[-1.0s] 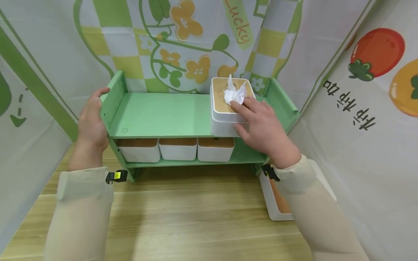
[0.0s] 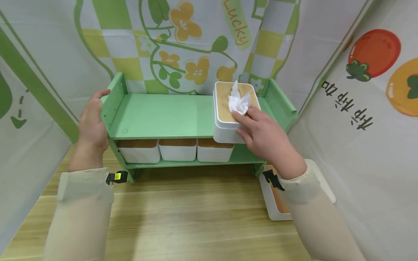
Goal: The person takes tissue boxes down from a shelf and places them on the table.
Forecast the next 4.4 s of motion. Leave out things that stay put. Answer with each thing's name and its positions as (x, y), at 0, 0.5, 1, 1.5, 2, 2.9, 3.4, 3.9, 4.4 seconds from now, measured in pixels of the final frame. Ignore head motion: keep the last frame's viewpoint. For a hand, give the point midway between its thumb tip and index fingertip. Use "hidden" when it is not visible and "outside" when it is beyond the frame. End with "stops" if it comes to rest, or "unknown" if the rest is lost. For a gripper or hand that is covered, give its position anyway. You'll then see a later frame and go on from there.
white tissue box with light wooden lid and crumpled tissue: (236, 111) (239, 115) (240, 116) (241, 117) (242, 116) (243, 118) (243, 119) (245, 122) (245, 129)
right hand: (228, 123) (233, 128) (235, 129) (248, 127) (262, 124) (255, 123) (254, 120) (255, 125) (256, 134)

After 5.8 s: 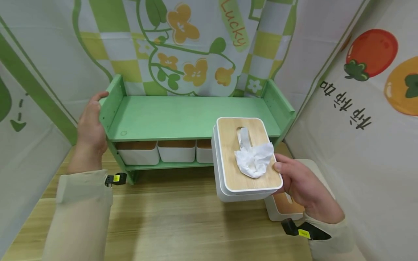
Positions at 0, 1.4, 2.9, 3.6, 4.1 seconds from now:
white tissue box with light wooden lid and crumpled tissue: (246, 158) (223, 188) (219, 196) (222, 198) (222, 197)
right hand: (260, 159) (236, 184) (227, 194) stops

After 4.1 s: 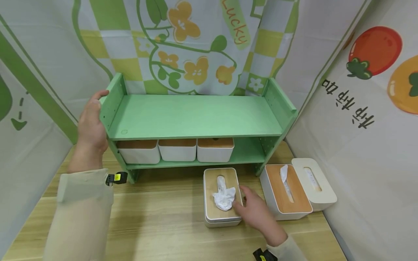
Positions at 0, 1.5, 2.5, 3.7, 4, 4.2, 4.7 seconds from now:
white tissue box with light wooden lid and crumpled tissue: (223, 196) (222, 196) (233, 195) (246, 192) (249, 192) stops
right hand: (230, 191) (205, 204) (216, 203) (231, 199) (233, 197) stops

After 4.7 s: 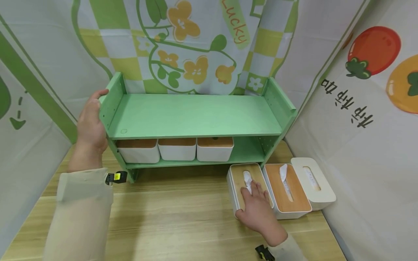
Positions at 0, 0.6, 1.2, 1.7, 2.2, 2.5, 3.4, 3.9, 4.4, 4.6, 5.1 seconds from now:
right hand: (234, 197) (234, 197) (232, 197) (231, 195) (232, 194) (234, 188) (264, 169) (270, 155) (271, 144) (272, 139) (279, 125)

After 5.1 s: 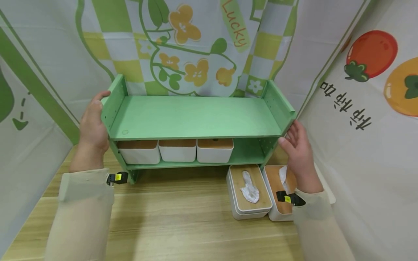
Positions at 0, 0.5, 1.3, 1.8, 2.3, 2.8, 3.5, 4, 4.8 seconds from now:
left hand: (100, 96) (100, 96) (101, 97) (101, 96) (101, 96) (101, 96) (101, 95) (101, 95) (83, 96)
right hand: (278, 127) (285, 115) (284, 102) (280, 100) stops

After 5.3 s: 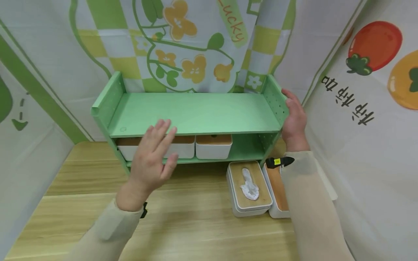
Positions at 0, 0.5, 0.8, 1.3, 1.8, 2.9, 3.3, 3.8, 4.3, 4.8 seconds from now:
white tissue box with slotted orange wooden lid: (214, 146) (214, 146) (215, 146) (214, 146) (216, 147) (218, 150) (218, 154) stops
left hand: (171, 140) (208, 151) (215, 148) (223, 144) (226, 147) (231, 151) (231, 155) (223, 156) (192, 156) (193, 155)

